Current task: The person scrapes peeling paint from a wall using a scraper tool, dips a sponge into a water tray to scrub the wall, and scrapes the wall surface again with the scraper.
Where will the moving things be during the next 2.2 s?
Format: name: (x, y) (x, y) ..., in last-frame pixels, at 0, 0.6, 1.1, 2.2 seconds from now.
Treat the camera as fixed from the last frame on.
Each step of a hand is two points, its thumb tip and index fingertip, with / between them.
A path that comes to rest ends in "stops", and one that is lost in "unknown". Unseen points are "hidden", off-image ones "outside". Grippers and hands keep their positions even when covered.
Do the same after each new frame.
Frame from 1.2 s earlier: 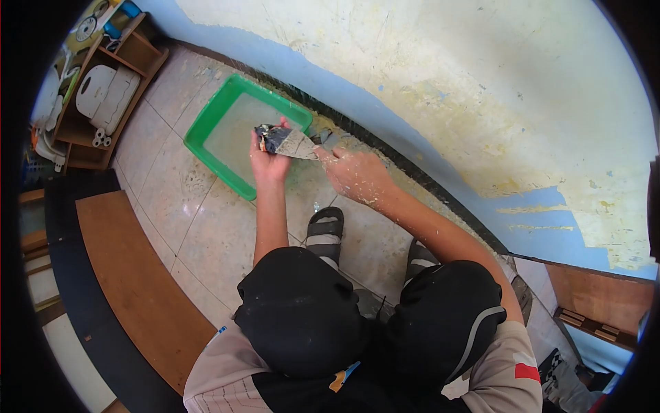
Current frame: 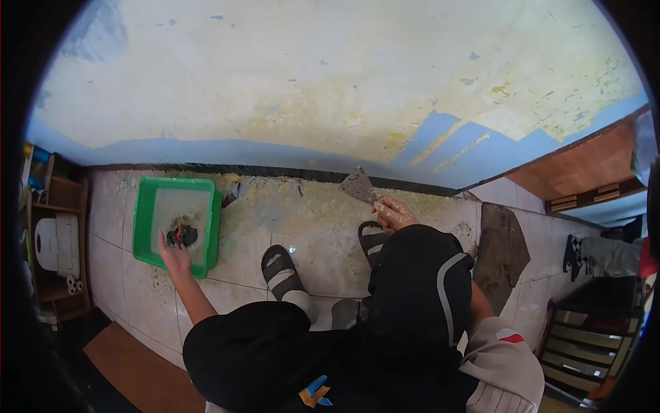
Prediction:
metal paint scraper: (364, 192) (493, 217) (615, 117) (411, 185)
left hand: (162, 232)/(170, 227) (250, 215)/(255, 183) (463, 244)/(444, 193) (414, 179)/(411, 187)
right hand: (376, 206)/(374, 215) (495, 232)/(486, 238) (625, 134)/(616, 165) (413, 195)/(403, 208)

